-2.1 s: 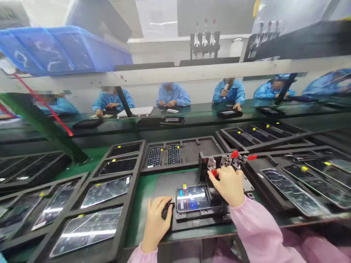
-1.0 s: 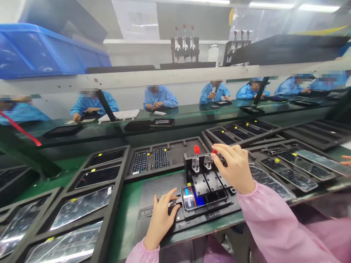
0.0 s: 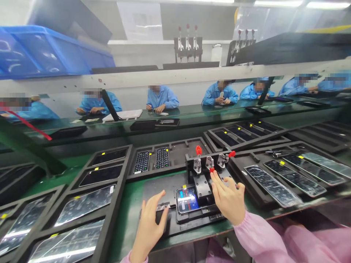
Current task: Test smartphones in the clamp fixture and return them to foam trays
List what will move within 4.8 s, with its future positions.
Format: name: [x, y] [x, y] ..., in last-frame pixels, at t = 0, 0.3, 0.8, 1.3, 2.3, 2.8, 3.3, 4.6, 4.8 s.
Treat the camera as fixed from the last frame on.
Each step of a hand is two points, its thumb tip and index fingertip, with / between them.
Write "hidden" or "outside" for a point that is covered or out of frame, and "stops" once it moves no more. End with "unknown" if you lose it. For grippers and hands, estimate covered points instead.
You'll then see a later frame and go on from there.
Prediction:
red-handled toggle clamp lever: [212, 170] [212, 170] [212, 170] [212, 170] [212, 170] [212, 170] [212, 171] [218, 156] [218, 156]
red-handled toggle clamp lever: [232, 154] [232, 154] [232, 154] [232, 154] [232, 154] [232, 154] [232, 154] [230, 171] [225, 167]
left hand: [165, 208]/[166, 193] [182, 207]/[183, 192] [173, 204]/[171, 188] [170, 202]/[169, 188] [170, 204]/[170, 190] [171, 204]/[169, 191] [171, 204]/[170, 191] [178, 200]/[176, 184] [182, 201]/[182, 186]
right hand: [215, 183]/[212, 171] [225, 189]/[219, 176] [244, 198]/[237, 189] [235, 197]/[229, 195] [225, 186]/[224, 187] [218, 178]/[219, 177] [214, 175]/[218, 177] [234, 177]/[232, 169] [228, 179]/[226, 169]

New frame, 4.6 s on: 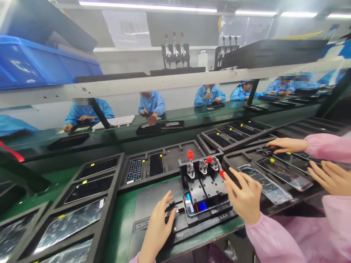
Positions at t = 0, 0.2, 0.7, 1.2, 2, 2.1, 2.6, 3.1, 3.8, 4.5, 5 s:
smartphone with lit screen: [203, 201] [203, 201] [203, 201] [203, 201] [203, 201] [203, 201] [203, 201] [203, 201] [185, 208] [145, 224] [143, 225]
black sliding phone holder: [207, 215] [207, 215] [207, 215] [207, 215] [207, 215] [207, 215] [207, 215] [207, 215] [187, 226] [138, 249] [128, 253]
red-handled toggle clamp lever: [222, 174] [218, 170] [217, 171] [217, 171] [217, 171] [217, 171] [217, 171] [221, 174] [223, 159] stops
left hand: [172, 209]/[170, 192] [176, 210]/[176, 194] [184, 213]/[180, 192] [177, 209]/[178, 196] [178, 212]/[178, 197] [178, 212]/[178, 197] [178, 212]/[180, 198] [178, 211]/[181, 199] [159, 217]/[164, 201] [132, 210]/[141, 199] [127, 215]/[137, 207]
right hand: [226, 181]/[224, 172] [222, 182]/[219, 173] [241, 196]/[235, 186] [234, 198]/[232, 192] [233, 198]/[232, 194] [232, 197]/[230, 193] [224, 184]/[227, 175] [216, 171]/[222, 169] [243, 184]/[252, 176] [178, 239]/[177, 242] [171, 219]/[168, 212]

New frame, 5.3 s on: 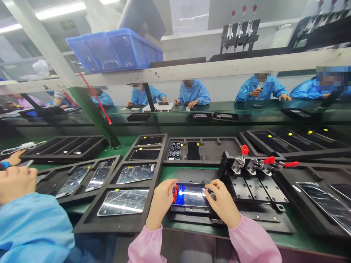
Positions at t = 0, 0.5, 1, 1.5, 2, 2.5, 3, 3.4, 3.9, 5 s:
smartphone with lit screen: [190, 196] [184, 194] [201, 196] [208, 195] [210, 195] [223, 195] [218, 195] stops
black sliding phone holder: [190, 210] [190, 210] [202, 210] [208, 210] [207, 210] [225, 211] [217, 211] stops
red-handled toggle clamp lever: [245, 150] [245, 150] [245, 150] [245, 150] [245, 150] [245, 150] [245, 150] [245, 150] [243, 148] [239, 175]
left hand: [172, 184]/[178, 181] [165, 190]/[162, 178] [189, 193]/[183, 178] [190, 195]/[185, 178] [189, 188]/[187, 177] [197, 191]/[195, 178] [189, 192]/[189, 178] [215, 219]/[207, 191] [203, 201]/[194, 185] [197, 201]/[199, 189]
right hand: [207, 190]/[206, 189] [189, 184]/[190, 175] [209, 191]/[204, 187] [213, 208]/[211, 197] [205, 211]/[202, 196] [212, 211]/[209, 196] [213, 212]/[209, 199] [216, 211]/[210, 198] [237, 150]/[237, 150] [258, 245]/[250, 196]

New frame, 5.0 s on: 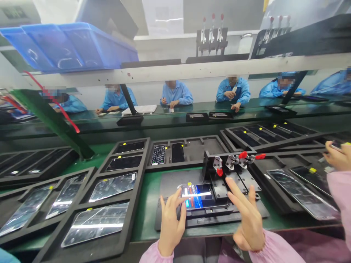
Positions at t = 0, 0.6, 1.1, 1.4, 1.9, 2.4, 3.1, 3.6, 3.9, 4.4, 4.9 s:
left hand: [182, 205]/[184, 192] [181, 200]/[181, 185] [182, 199]/[183, 183] [182, 199]/[183, 184] [182, 199]/[179, 182] stops
right hand: [236, 239]/[227, 192] [257, 251]/[246, 228] [255, 241]/[251, 237] unknown

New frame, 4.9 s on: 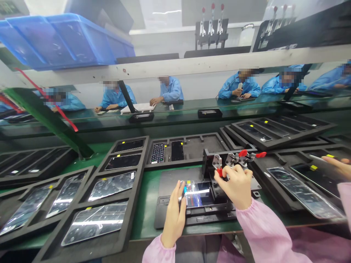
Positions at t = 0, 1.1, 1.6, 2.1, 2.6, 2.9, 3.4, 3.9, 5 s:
smartphone with lit screen: [200, 194] [209, 194] [220, 192] [214, 192] [217, 192] [216, 192] stops
black sliding phone holder: [201, 210] [212, 210] [223, 206] [218, 207] [221, 207] [220, 208] [217, 207] stops
red-handled toggle clamp lever: [220, 172] [221, 145] stops
red-handled toggle clamp lever: [243, 153] [243, 153] [243, 153] [243, 153] [243, 153] [244, 153] [234, 168] stops
left hand: [183, 198]/[180, 182] [191, 197]/[187, 181] [200, 195]/[193, 180] [194, 195]/[186, 180] [198, 195]/[191, 180] [197, 195]/[190, 179] [195, 195]/[190, 179] [195, 194]/[190, 177] [194, 195]/[192, 181]
right hand: [220, 170]/[228, 180] [235, 213]/[243, 219] [240, 213]/[250, 213] [243, 214]/[250, 208] [252, 214]/[259, 217] [246, 158]/[243, 148] [233, 183]/[233, 169] [257, 200]/[249, 183] [250, 198]/[249, 192]

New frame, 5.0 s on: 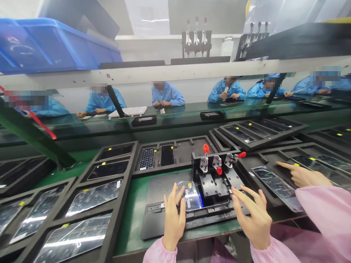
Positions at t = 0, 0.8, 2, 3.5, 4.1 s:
smartphone with lit screen: [201, 195] [201, 195] [201, 195] [217, 195] [217, 195]
black sliding phone holder: [203, 211] [203, 211] [204, 211] [220, 210] [220, 210]
red-handled toggle clamp lever: [219, 171] [218, 171] [226, 154] stops
red-handled toggle clamp lever: [242, 155] [242, 155] [242, 155] [232, 168] [232, 168]
left hand: [182, 200]/[180, 186] [181, 200]/[174, 185] [182, 198]/[175, 183] [196, 196]/[195, 183] [190, 202]/[182, 182]
right hand: [235, 199]/[233, 194] [221, 179]/[222, 176] [232, 178]/[237, 186] [237, 178]/[232, 172] [263, 219]/[255, 212]

